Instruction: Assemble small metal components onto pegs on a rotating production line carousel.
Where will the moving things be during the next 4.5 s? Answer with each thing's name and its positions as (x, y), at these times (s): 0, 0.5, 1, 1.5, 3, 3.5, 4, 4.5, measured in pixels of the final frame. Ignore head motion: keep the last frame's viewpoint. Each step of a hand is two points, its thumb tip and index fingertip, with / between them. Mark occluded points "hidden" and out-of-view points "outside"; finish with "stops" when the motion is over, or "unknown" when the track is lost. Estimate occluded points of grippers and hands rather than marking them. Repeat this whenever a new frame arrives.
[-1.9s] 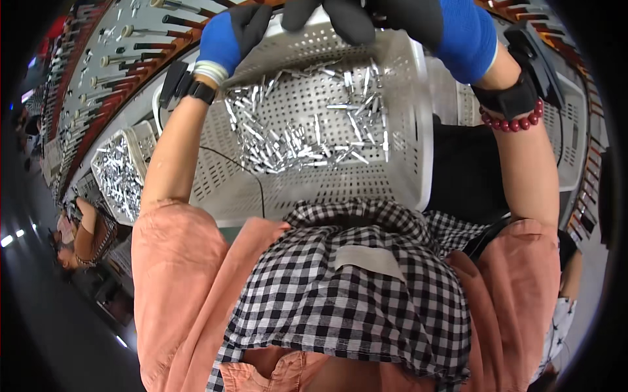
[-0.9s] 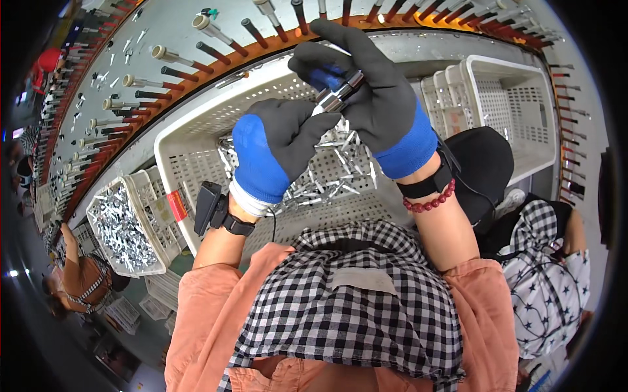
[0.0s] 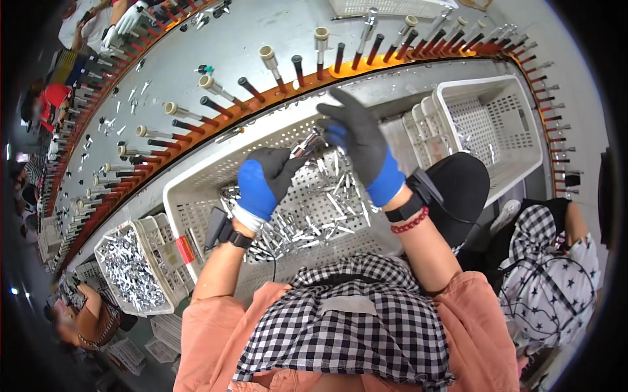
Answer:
chrome metal component: (305, 146) (280, 144) (299, 157) hidden hidden hidden hidden hidden
left hand: (303, 160)/(293, 162) (283, 162)/(306, 172) (302, 176)/(303, 168) (292, 144)/(296, 139) (325, 41)/(330, 34) (336, 142)/(330, 147) (210, 122)/(232, 130) (238, 64)/(266, 69)
right hand: (348, 112)/(336, 90) (294, 3)/(295, 29) outside (393, 43)/(381, 38) (346, 100)/(347, 99) (313, 90)/(313, 86) (267, 116)/(276, 117) (332, 139)/(332, 128)

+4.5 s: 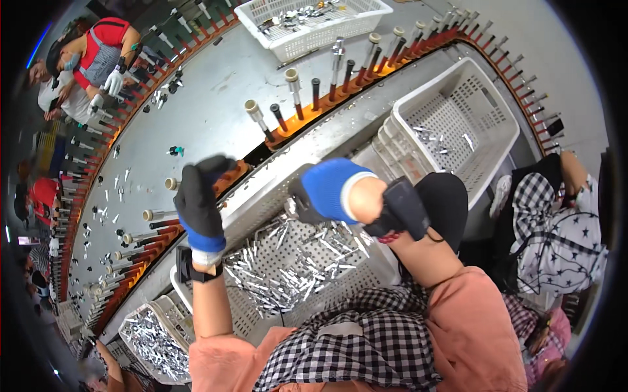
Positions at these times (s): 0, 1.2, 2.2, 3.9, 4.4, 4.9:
left hand: (195, 169)/(222, 162) (207, 207)/(206, 215) (223, 198)/(226, 205) (209, 203)/(208, 211) (207, 208)/(205, 218) (208, 212)/(206, 213)
right hand: (301, 204)/(299, 191) (306, 170)/(311, 154) (378, 21)/(359, 23) (288, 176)/(301, 164) (239, 212)/(259, 190) (284, 182)/(290, 173)

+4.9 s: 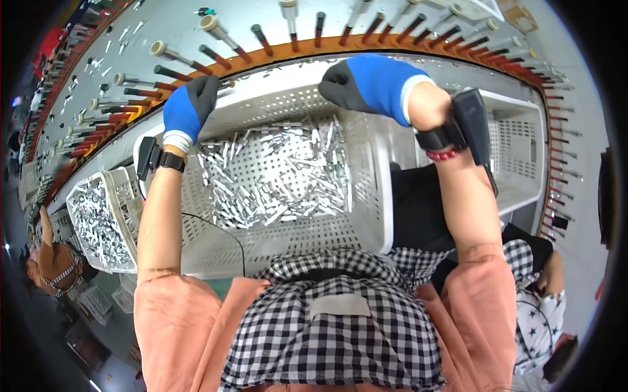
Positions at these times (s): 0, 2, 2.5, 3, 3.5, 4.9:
left hand: (214, 78)/(210, 80) (245, 237)/(245, 229) (272, 230)/(275, 226) (278, 218)/(284, 211) (299, 155)/(318, 139) (272, 64)/(267, 67)

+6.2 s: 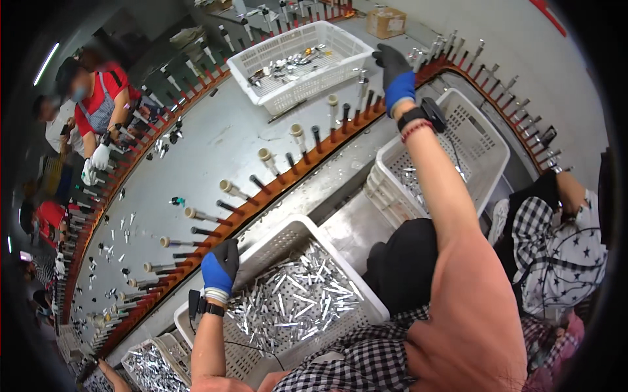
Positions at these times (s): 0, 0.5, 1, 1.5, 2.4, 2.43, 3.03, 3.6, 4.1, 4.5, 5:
right hand: (370, 54)/(363, 48) (324, 86)/(318, 81) (333, 83)/(315, 74) (299, 103)/(303, 120) (354, 63)/(348, 60) (347, 69)/(340, 67) (290, 89)/(277, 93) (315, 75)/(314, 61) (271, 138)/(262, 145) (443, 78)/(426, 59) (265, 115)/(272, 138)

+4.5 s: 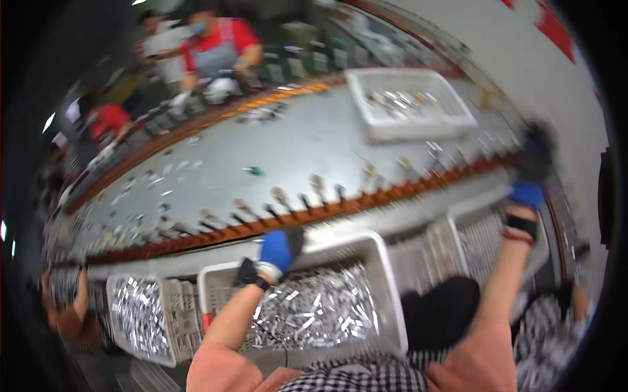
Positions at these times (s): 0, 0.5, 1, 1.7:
left hand: (285, 239)/(282, 239) (291, 230)/(286, 234) (464, 205)/(471, 149) (272, 238)/(268, 237)
right hand: (504, 164)/(498, 145) (370, 138)/(364, 159) (369, 296)/(357, 287) (372, 139)/(358, 152)

